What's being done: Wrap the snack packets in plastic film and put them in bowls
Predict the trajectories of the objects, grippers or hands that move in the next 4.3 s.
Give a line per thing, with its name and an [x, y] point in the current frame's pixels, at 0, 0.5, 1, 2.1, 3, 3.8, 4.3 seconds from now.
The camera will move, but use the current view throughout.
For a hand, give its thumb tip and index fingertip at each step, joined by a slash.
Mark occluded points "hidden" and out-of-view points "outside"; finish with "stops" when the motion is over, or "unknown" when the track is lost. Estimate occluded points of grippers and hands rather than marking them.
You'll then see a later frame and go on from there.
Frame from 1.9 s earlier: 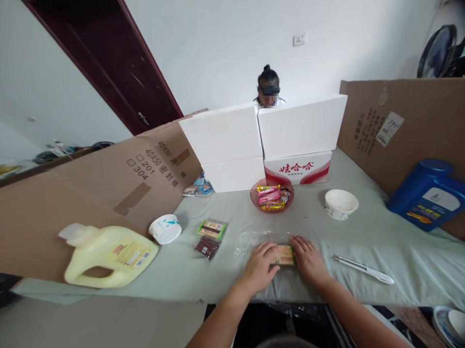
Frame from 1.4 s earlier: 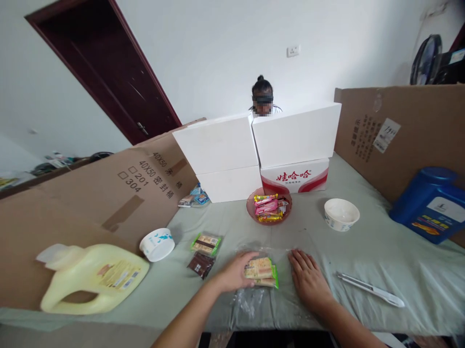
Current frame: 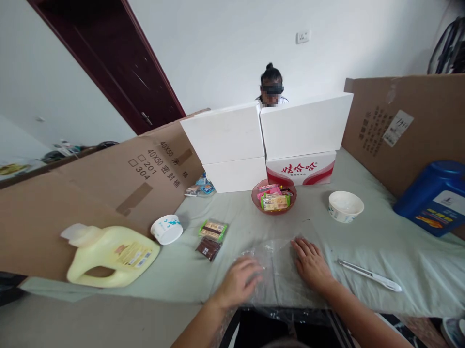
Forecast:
clear plastic film sheet: [273, 273] [278, 267] [281, 266] [280, 258] [279, 256] [279, 260] [277, 248]
left hand: [258, 277]/[261, 264] [248, 303]/[257, 303] [251, 270]/[251, 274] [250, 247]/[251, 248] [281, 268]/[273, 242] [238, 279]/[250, 278] [242, 244]/[245, 243]
right hand: [299, 257]/[292, 242] [317, 321]/[303, 296] [314, 268]/[308, 270] [304, 243]/[307, 242] [284, 261]/[284, 242] [318, 284]/[310, 283] [307, 240]/[306, 242]

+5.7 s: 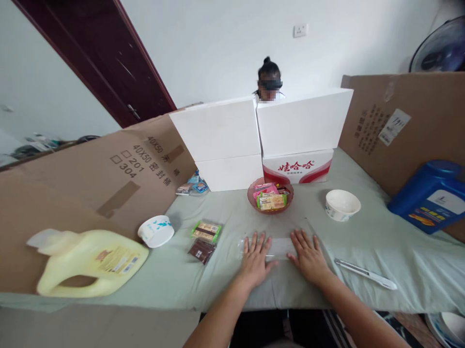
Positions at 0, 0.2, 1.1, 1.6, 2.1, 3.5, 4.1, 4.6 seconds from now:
clear plastic film sheet: [278, 247] [266, 243] [285, 273] [272, 249] [270, 249] [273, 249] [276, 249] [323, 205]
left hand: [273, 261]/[268, 238] [254, 251]/[245, 235] [299, 312]/[302, 314] [263, 244]/[263, 245] [265, 248]/[269, 242] [273, 256]/[276, 256] [273, 257]/[274, 255] [271, 255]/[271, 250]
right hand: [290, 254]/[291, 236] [308, 252]/[308, 237] [301, 270]/[284, 271] [291, 267]/[285, 267] [283, 274]/[273, 261] [274, 240]/[275, 242] [281, 241]/[277, 234] [325, 203]/[322, 198]

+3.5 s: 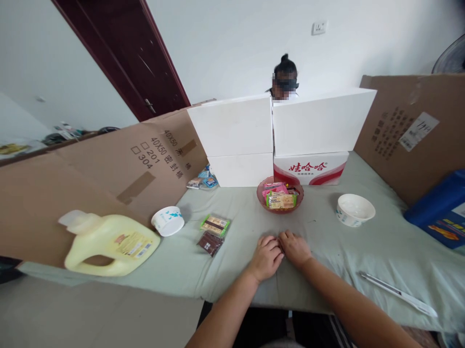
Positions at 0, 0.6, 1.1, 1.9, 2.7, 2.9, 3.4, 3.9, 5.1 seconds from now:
clear plastic film sheet: [280, 247] [284, 248] [334, 208] hidden hidden hidden hidden hidden hidden
green cracker packet with brown stripe: [215, 225] [215, 225] [215, 225] [215, 225] [258, 223] [281, 249] [286, 252] [288, 256] [285, 256]
clear plastic film sheet: hidden hidden hidden hidden [265, 227] [286, 251] [284, 246] [289, 252] [267, 251]
white and metal tongs: [398, 293] [398, 293] [398, 293] [398, 293] [398, 293] [398, 293] [379, 285] [307, 264] [376, 274]
left hand: [281, 255]/[283, 254] [280, 256]/[281, 254] [278, 253]/[278, 248] [273, 252]/[275, 248] [256, 223]/[253, 216] [272, 242]/[271, 235] [324, 284]/[306, 261] [284, 260]/[285, 244] [242, 249]/[240, 244]
right hand: [281, 239]/[282, 241] [288, 240]/[285, 233] [337, 206]/[334, 201] [349, 203]/[347, 203] [328, 267]/[322, 266] [344, 267]/[338, 262] [374, 283]/[361, 275] [307, 264]/[298, 255] [340, 264]/[334, 258]

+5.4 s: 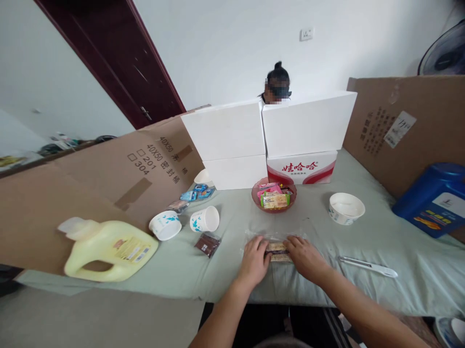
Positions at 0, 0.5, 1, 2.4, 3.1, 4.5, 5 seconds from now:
green cracker packet with brown stripe: [278, 252] [279, 252] [285, 253] [278, 188] stops
clear plastic film sheet: [276, 240] [273, 242] [277, 249] [275, 253] [278, 258] [278, 249] [278, 245]
left hand: [269, 254]/[271, 243] [258, 278]/[262, 269] [278, 265]/[285, 244] [253, 305]/[255, 284] [244, 266]/[246, 269] [264, 272]/[266, 248] [242, 256]/[248, 258]
right hand: [291, 255]/[282, 247] [308, 283]/[304, 282] [302, 249]/[290, 239] [300, 249]/[292, 242] [320, 280]/[315, 281] [297, 272]/[290, 249] [312, 258]/[306, 259]

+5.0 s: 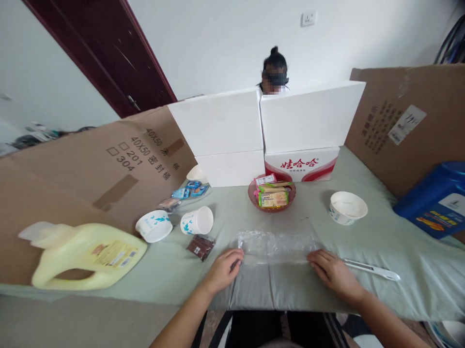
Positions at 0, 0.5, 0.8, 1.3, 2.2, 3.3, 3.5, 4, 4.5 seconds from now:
clear plastic film sheet: [276, 246] [275, 245] [279, 245] [271, 248] [291, 276] [282, 264] [283, 263] [278, 256] [275, 255]
left hand: [237, 260]/[244, 261] [242, 243]/[246, 237] [257, 244]/[260, 232] [252, 258]/[246, 239] [297, 311]/[301, 311] [280, 273]/[284, 263] [278, 270]/[283, 266] [268, 263]/[271, 242] [270, 265]/[273, 245]
right hand: [311, 261]/[305, 262] [303, 239]/[301, 238] [298, 239]/[296, 233] [293, 255]/[291, 237] [308, 286]/[293, 272] [286, 300]/[282, 261] [289, 296]/[283, 282] [282, 247]/[281, 251] [274, 240]/[275, 240]

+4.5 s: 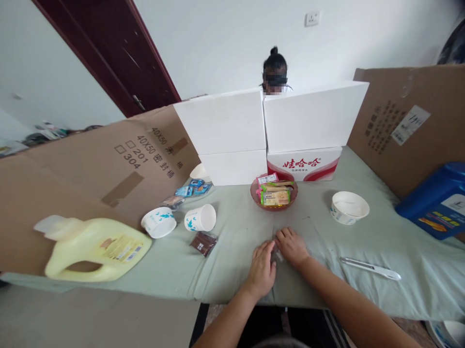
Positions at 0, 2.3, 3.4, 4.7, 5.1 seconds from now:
film-wrapped dark brown snack packet: [203, 243] [203, 243] [204, 245] [289, 256] [290, 258]
white and metal tongs: [371, 268] [371, 268] [371, 268] [359, 263] [317, 260]
white paper cup with blue print: [200, 218] [200, 218] [164, 254] [170, 252] [170, 252]
left hand: [271, 263]/[274, 243] [241, 256]/[250, 248] [194, 252]/[198, 240] [308, 279]/[328, 275] [285, 275]/[292, 261]
right hand: [276, 238]/[277, 239] [341, 194]/[343, 199] [298, 270]/[295, 271] [361, 265]/[351, 256] [323, 265]/[310, 254]

